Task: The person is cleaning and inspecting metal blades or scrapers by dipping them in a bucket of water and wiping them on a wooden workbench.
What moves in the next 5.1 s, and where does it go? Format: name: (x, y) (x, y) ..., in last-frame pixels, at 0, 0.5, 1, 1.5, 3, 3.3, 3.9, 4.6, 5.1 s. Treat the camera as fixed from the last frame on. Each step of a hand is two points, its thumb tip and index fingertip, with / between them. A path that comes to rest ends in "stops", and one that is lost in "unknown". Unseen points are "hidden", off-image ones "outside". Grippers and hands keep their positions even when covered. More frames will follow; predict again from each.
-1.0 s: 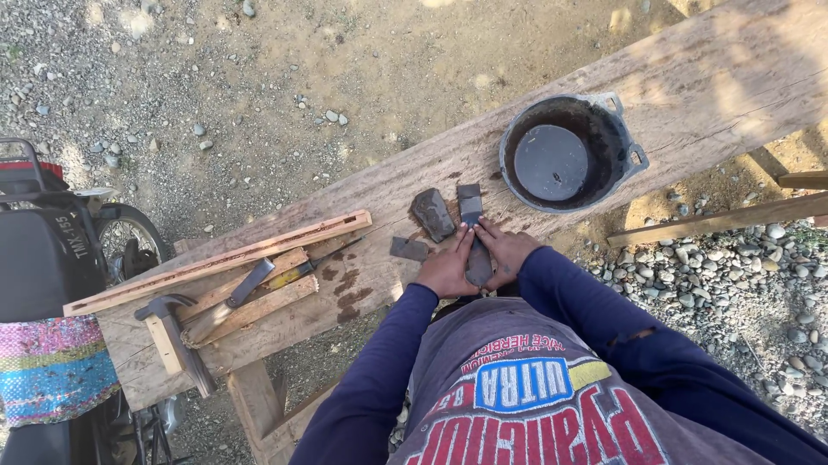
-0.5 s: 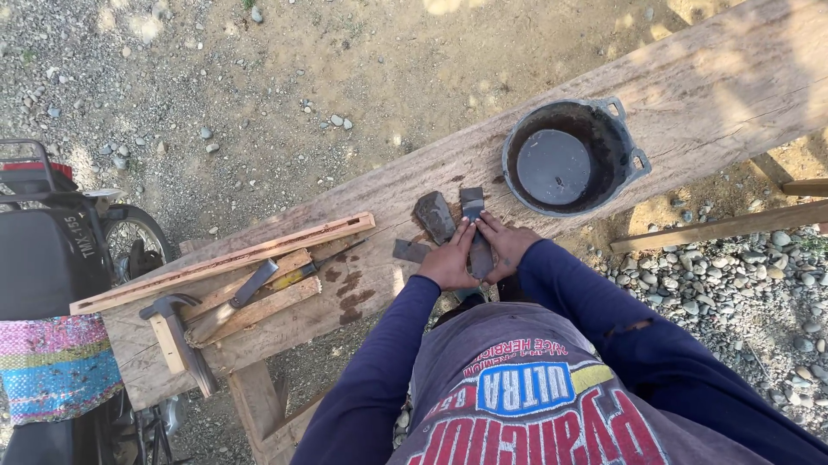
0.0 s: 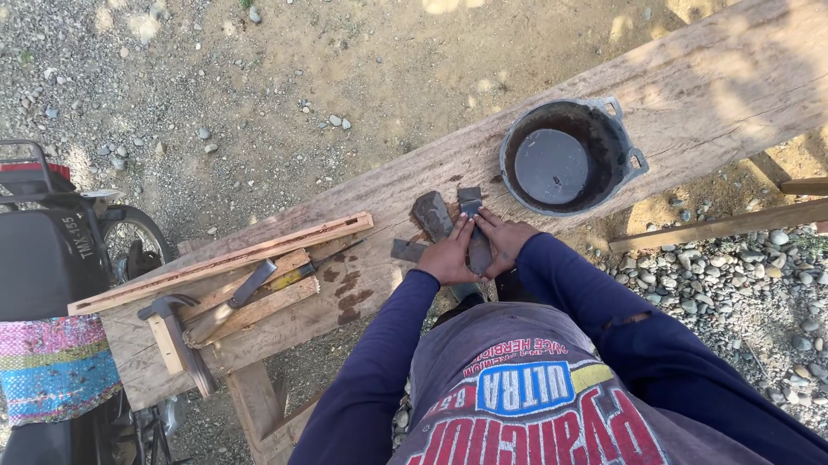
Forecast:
flat dark metal plane blade: (476, 242) (463, 250) (487, 219) (498, 243) (494, 259) stops
left hand: (483, 284)/(469, 218) (473, 264)/(477, 230) (437, 246)/(467, 235) (501, 271)/(507, 261) (497, 281)/(508, 264) (490, 282)/(506, 272) stops
right hand: (490, 285)/(478, 215) (491, 253)/(503, 217) (510, 212)/(492, 230) (507, 231)/(491, 228) (586, 195)/(489, 236) (502, 248)/(483, 231) (506, 247)/(495, 210) (501, 253)/(486, 209) (501, 249)/(479, 212)

